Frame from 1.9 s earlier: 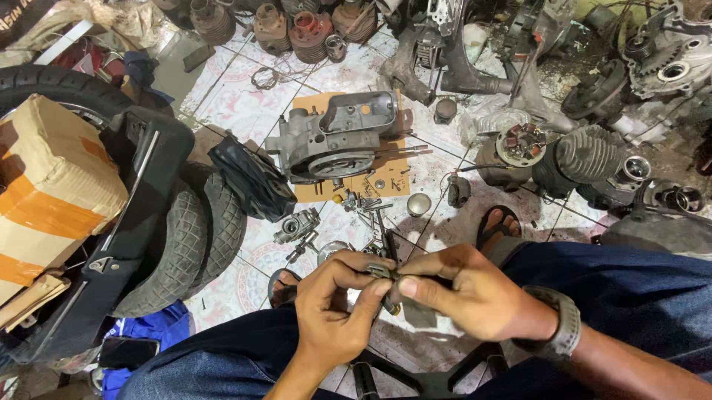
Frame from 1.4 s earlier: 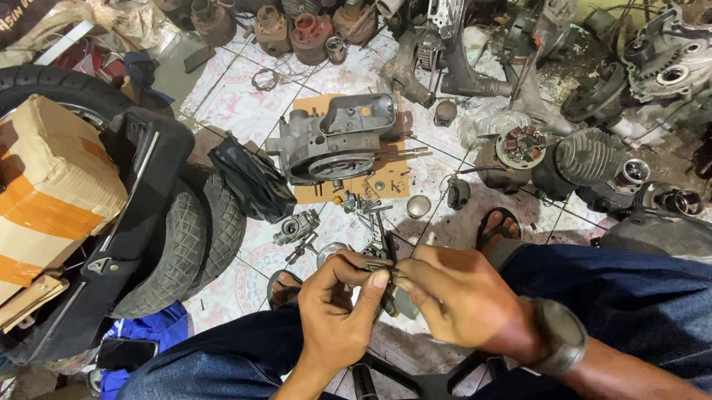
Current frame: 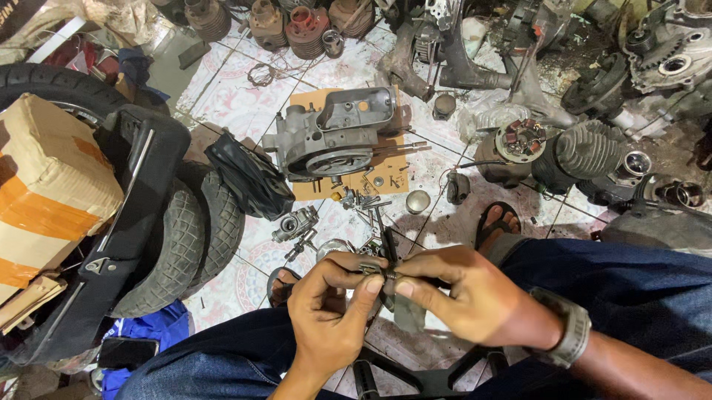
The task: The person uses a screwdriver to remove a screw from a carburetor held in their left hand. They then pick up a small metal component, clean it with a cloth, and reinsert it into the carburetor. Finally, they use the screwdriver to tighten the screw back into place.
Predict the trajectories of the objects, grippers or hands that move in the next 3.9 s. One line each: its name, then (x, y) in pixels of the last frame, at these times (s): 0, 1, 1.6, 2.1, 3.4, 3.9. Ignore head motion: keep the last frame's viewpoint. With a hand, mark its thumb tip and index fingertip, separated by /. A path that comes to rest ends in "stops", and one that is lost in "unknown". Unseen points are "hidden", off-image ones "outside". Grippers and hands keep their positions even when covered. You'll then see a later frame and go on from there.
gray abrasive cloth: (408, 309) (407, 310) (396, 296) (399, 309) (407, 270) (414, 268)
left hand: (376, 279)/(363, 287) (375, 280)/(361, 290) (377, 275)/(363, 289) (381, 281)/(365, 291) (386, 277)/(370, 289) (391, 279)/(374, 293)
right hand: (401, 289)/(389, 278) (403, 291)/(392, 280) (400, 286)/(393, 267) (394, 291)/(394, 292) (401, 280)/(405, 270) (400, 279)/(416, 276)

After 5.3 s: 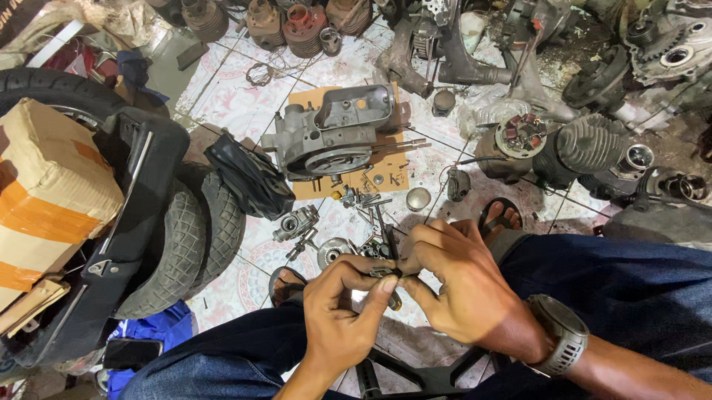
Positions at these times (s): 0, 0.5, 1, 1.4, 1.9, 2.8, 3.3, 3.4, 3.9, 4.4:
right hand: (400, 280)/(411, 277) (402, 285)/(426, 277) (402, 280)/(413, 276) (398, 281)/(417, 278) (400, 284)/(422, 276) (405, 279)/(419, 275) (405, 280)/(420, 278) (402, 277)/(411, 275) stops

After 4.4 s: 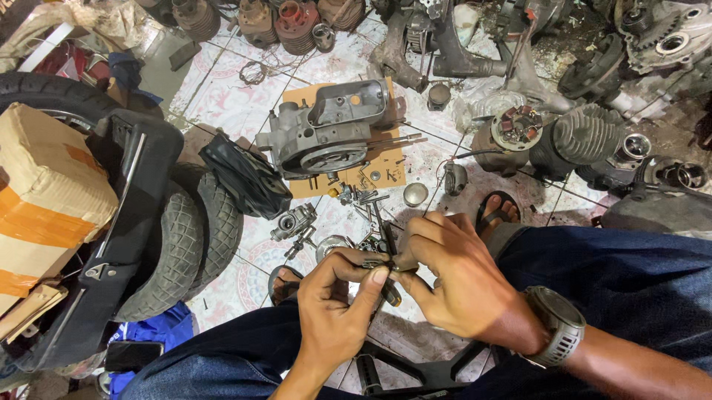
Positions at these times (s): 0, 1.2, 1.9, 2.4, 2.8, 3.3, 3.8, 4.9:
small metal valve component: (378, 263) (381, 264) (369, 260) (377, 264) (355, 246) (337, 248) (362, 249) (387, 205)
gray abrasive cloth: (405, 261) (409, 255) (388, 269) (408, 277) (408, 223) hidden hidden hidden
left hand: (382, 271)/(367, 286) (386, 273)/(370, 285) (362, 267)/(346, 282) (365, 267)/(352, 275) (341, 243)/(336, 255) (321, 245)/(331, 251) (364, 257)/(360, 261) (367, 200)/(368, 184)
right hand: (394, 272)/(409, 271) (403, 265)/(405, 262) (380, 277)/(381, 263) (397, 245)/(394, 250) (415, 210)/(411, 207) (396, 209)/(397, 210) (369, 257)/(358, 242) (390, 210)/(378, 202)

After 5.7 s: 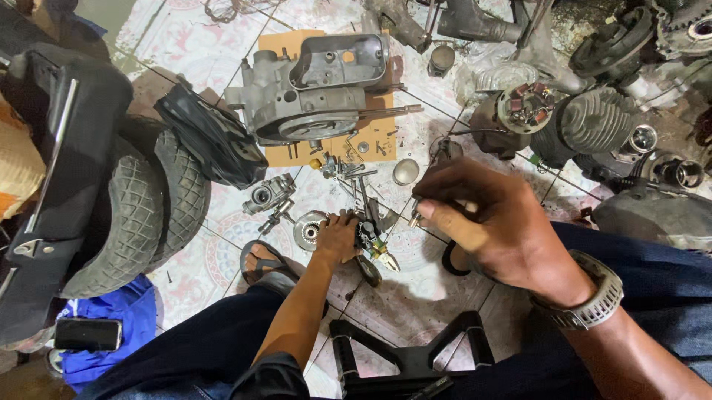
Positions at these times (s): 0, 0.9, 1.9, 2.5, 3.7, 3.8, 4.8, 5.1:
small metal valve component: (416, 214) (423, 229) (366, 282) (368, 294) (370, 286) (371, 285) (375, 284) (376, 290)
gray carburetor body: (363, 231) (369, 232) (323, 284) (309, 304) (309, 309) (310, 308) (311, 312) (310, 317)
left hand: (362, 254)/(356, 220) (359, 238)/(353, 217) (314, 280)/(315, 249) (328, 305)/(291, 245) (364, 324)/(288, 252) (363, 325)/(286, 252) (369, 325)/(284, 255) (371, 328)/(284, 258)
right hand: (419, 210)/(418, 200) (429, 220)/(423, 198) (384, 293)/(389, 281) (378, 305)/(391, 308) (381, 298)/(389, 287) (381, 297)/(388, 285) (382, 297)/(380, 276) (382, 305)/(378, 285)

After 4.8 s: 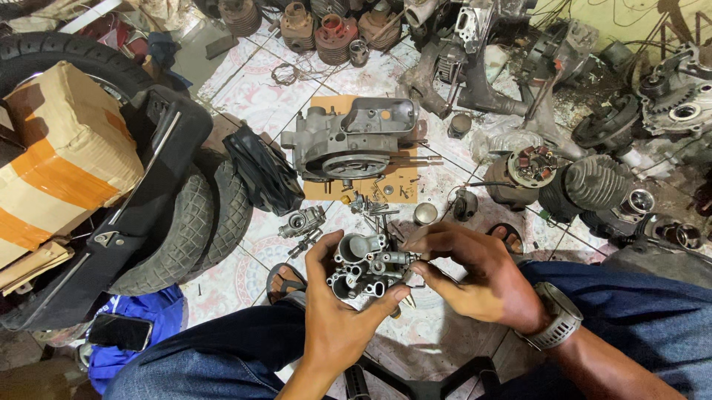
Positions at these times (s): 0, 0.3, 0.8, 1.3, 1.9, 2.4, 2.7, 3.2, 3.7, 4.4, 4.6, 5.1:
gray carburetor body: (365, 266) (365, 267) (367, 267) (367, 267) (365, 267) (364, 265) (362, 264) (362, 264) (363, 263) (338, 250) (306, 238) (288, 230)
black and orange screwdriver: (394, 310) (394, 310) (394, 310) (394, 310) (394, 310) (394, 310) (394, 310) (394, 310) (394, 310) (394, 310) (394, 310) (383, 295)
left hand: (402, 291)/(340, 237) (405, 292)/(340, 238) (406, 295)/(342, 239) (405, 294)/(341, 238) (404, 292)/(340, 239) (402, 292)/(340, 237) (399, 289)/(339, 234) (400, 287)/(341, 235) (399, 286)/(340, 235) (369, 269)/(319, 227) (333, 248)/(288, 220) (297, 244)/(269, 221)
right hand: (414, 269)/(415, 249) (415, 270)/(414, 254) (412, 272)/(415, 253) (416, 272)/(415, 251) (419, 266)/(421, 256) (415, 266)/(417, 260) (416, 267)/(417, 256) (415, 267)/(412, 254) (418, 265)/(415, 259) (413, 220)/(403, 208) (382, 266)/(385, 265) (369, 282)/(365, 274)

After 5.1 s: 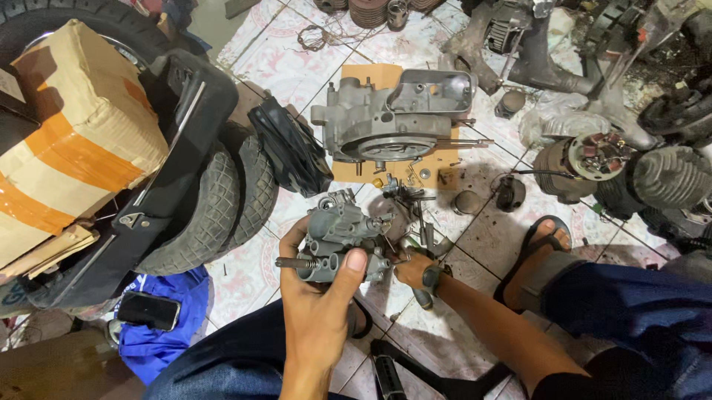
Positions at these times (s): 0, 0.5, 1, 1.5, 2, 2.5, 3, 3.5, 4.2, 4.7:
gray carburetor body: (343, 237) (349, 244) (400, 270) (424, 282) (426, 285) (431, 286) (433, 284) stops
left hand: (357, 257)/(317, 222) (361, 255)/(333, 223) (412, 277)/(387, 239) (427, 283)/(412, 254) (427, 284)/(415, 254) (432, 282)/(419, 259) (432, 281)/(414, 267) (433, 281)/(417, 263) (432, 281)/(419, 266) (433, 283)/(422, 268)
right hand: (399, 270)/(395, 261) (429, 268)/(414, 260) (634, 235)/(599, 210) (630, 295)/(601, 271) (614, 292)/(586, 272) (590, 306)/(567, 294) (558, 312)/(550, 277) (573, 304)/(540, 260) (602, 293)/(573, 276) (567, 307)/(564, 281)

